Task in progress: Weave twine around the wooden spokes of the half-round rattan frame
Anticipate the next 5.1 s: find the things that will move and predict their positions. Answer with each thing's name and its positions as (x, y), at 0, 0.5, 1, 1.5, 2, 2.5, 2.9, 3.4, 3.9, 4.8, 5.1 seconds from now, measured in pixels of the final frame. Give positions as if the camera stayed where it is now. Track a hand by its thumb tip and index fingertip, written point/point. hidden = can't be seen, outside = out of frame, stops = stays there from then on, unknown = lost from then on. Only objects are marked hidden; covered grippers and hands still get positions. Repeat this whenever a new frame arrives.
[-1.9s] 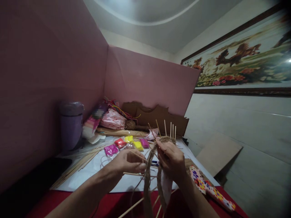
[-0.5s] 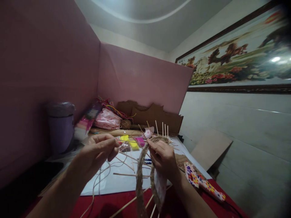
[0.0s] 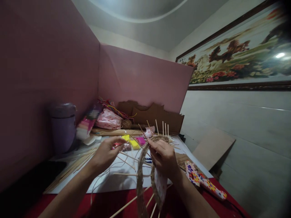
strand of jute twine: (114, 162) (110, 179) (110, 177) (110, 176) (110, 173) (117, 162) (132, 153) (115, 165) (113, 173) (110, 181) (108, 185)
left hand: (128, 146)/(127, 145) (136, 149)/(136, 153) (134, 155)/(135, 158) (133, 154)/(134, 156) (132, 150)/(130, 155) (129, 150)/(127, 152) (128, 155)/(132, 155) (127, 141)/(130, 153) (131, 156)/(134, 155) (136, 165)/(138, 161) (136, 166)/(139, 161)
right hand: (152, 149)/(146, 140) (150, 151)/(143, 143) (150, 150)/(144, 141) (151, 149)/(146, 142) (151, 150)/(142, 146) (151, 150)/(141, 145) (154, 150)/(143, 141) (157, 149)/(147, 138) (156, 145)/(149, 137) stops

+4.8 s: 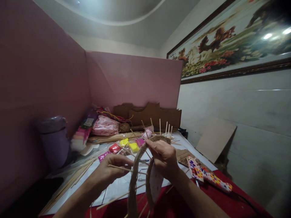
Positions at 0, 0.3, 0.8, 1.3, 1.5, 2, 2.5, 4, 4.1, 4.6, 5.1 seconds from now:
half-round rattan frame with wooden spokes: (148, 173) (146, 174) (147, 173) (147, 175) (148, 173) (147, 178) (142, 178) (143, 175) (143, 175) (144, 174) (145, 170)
strand of jute twine: (105, 193) (103, 197) (107, 199) (107, 196) (108, 199) (110, 193) (109, 183) (97, 196) (96, 200) (93, 215) (126, 169)
left hand: (132, 171)/(135, 166) (132, 172)/(136, 166) (133, 179)/(135, 175) (129, 175)/(135, 174) (131, 176)/(136, 173) (133, 161)/(134, 165) (130, 155)/(129, 162) (122, 163)/(122, 169) (123, 164)/(123, 168) (126, 166)/(123, 172) (124, 173)/(124, 179)
right hand: (151, 147)/(144, 140) (152, 148)/(145, 140) (152, 149)/(154, 135) (153, 149)/(154, 136) (152, 148)/(152, 136) (150, 147)/(148, 138) (138, 170)/(137, 163) (140, 166)/(131, 152) (141, 165)/(131, 152) (141, 165)/(131, 151) (142, 163)/(133, 150)

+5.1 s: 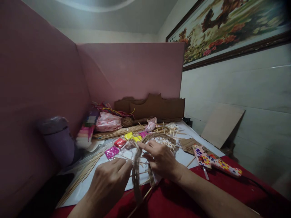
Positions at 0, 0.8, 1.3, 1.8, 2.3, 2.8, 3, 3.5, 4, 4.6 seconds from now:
half-round rattan frame with wooden spokes: (150, 162) (150, 162) (150, 160) (155, 156) (157, 154) (156, 154) (158, 153) (158, 151) (157, 150) (158, 145)
strand of jute twine: (131, 162) (104, 206) (103, 205) (102, 215) outside outside outside (102, 212) (98, 211) (98, 217)
left hand: (129, 167)/(130, 172) (124, 163)/(131, 168) (128, 165)/(130, 171) (125, 165)/(129, 167) (122, 164)/(124, 168) (124, 169)/(128, 171) (123, 168)/(125, 170) (117, 166)/(123, 172) (112, 167)/(126, 174) (128, 169)/(130, 170)
right hand: (146, 156)/(136, 143) (146, 153)/(139, 140) (146, 152)/(140, 139) (150, 148)/(145, 136) (151, 146)/(146, 135) (152, 145)/(147, 133) (153, 142)/(149, 131) (154, 140)/(150, 128) (153, 139)/(152, 125) (156, 135)/(157, 122)

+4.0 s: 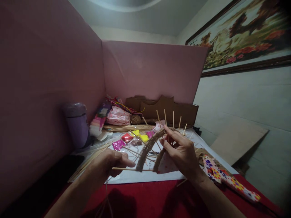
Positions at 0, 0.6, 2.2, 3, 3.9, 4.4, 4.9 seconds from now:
half-round rattan frame with wooden spokes: (165, 150) (166, 146) (152, 146) (156, 147) (158, 150) stops
strand of jute twine: (107, 191) (106, 197) (113, 186) (123, 158) (109, 194) (103, 187) (108, 183)
left hand: (122, 155)/(134, 165) (136, 161)/(137, 162) (126, 148)/(124, 153) (128, 151)/(125, 153) (125, 152)/(124, 156) (124, 150)/(122, 154) (126, 143)/(127, 145)
right hand: (163, 138)/(164, 124) (166, 136)/(169, 123) (150, 141)/(149, 133) (127, 158)/(127, 153) (132, 157)/(127, 153) stops

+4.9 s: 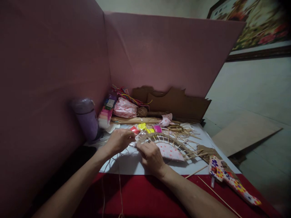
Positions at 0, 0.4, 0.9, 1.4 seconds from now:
half-round rattan frame with wooden spokes: (165, 148) (165, 148) (167, 145) (170, 143)
strand of jute twine: (119, 173) (119, 172) (116, 175) (108, 170)
left hand: (134, 138)/(135, 139) (133, 136)/(133, 136) (124, 134)/(124, 136) (142, 138)/(143, 137)
right hand: (142, 152)/(135, 146) (143, 153)/(134, 147) (144, 148)/(135, 144) (146, 143)/(138, 137)

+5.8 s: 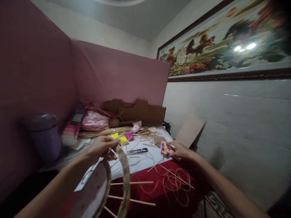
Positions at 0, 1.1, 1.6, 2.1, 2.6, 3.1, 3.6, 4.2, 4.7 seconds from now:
half-round rattan frame with wooden spokes: (105, 185) (109, 175) (109, 175) (108, 178) (108, 179) (108, 180) (107, 180) (105, 180) (105, 181)
strand of jute twine: (173, 180) (152, 177) (152, 178) (154, 179) (157, 174) (156, 164) (166, 175) (163, 170) (164, 178)
left hand: (122, 141)/(116, 146) (121, 137)/(121, 145) (122, 144)/(122, 146) (123, 152)/(124, 147) (122, 153)/(125, 145) (123, 153)/(124, 147) (121, 155)/(123, 150) (120, 152)/(122, 147) (120, 152)/(121, 147)
right hand: (169, 154)/(165, 143) (124, 146)/(127, 148) (124, 147)/(126, 149) (125, 148)/(126, 151) (131, 148)/(129, 149) (136, 149)/(128, 151) (134, 153)/(127, 156) (141, 153)/(133, 153) (137, 160)/(129, 158)

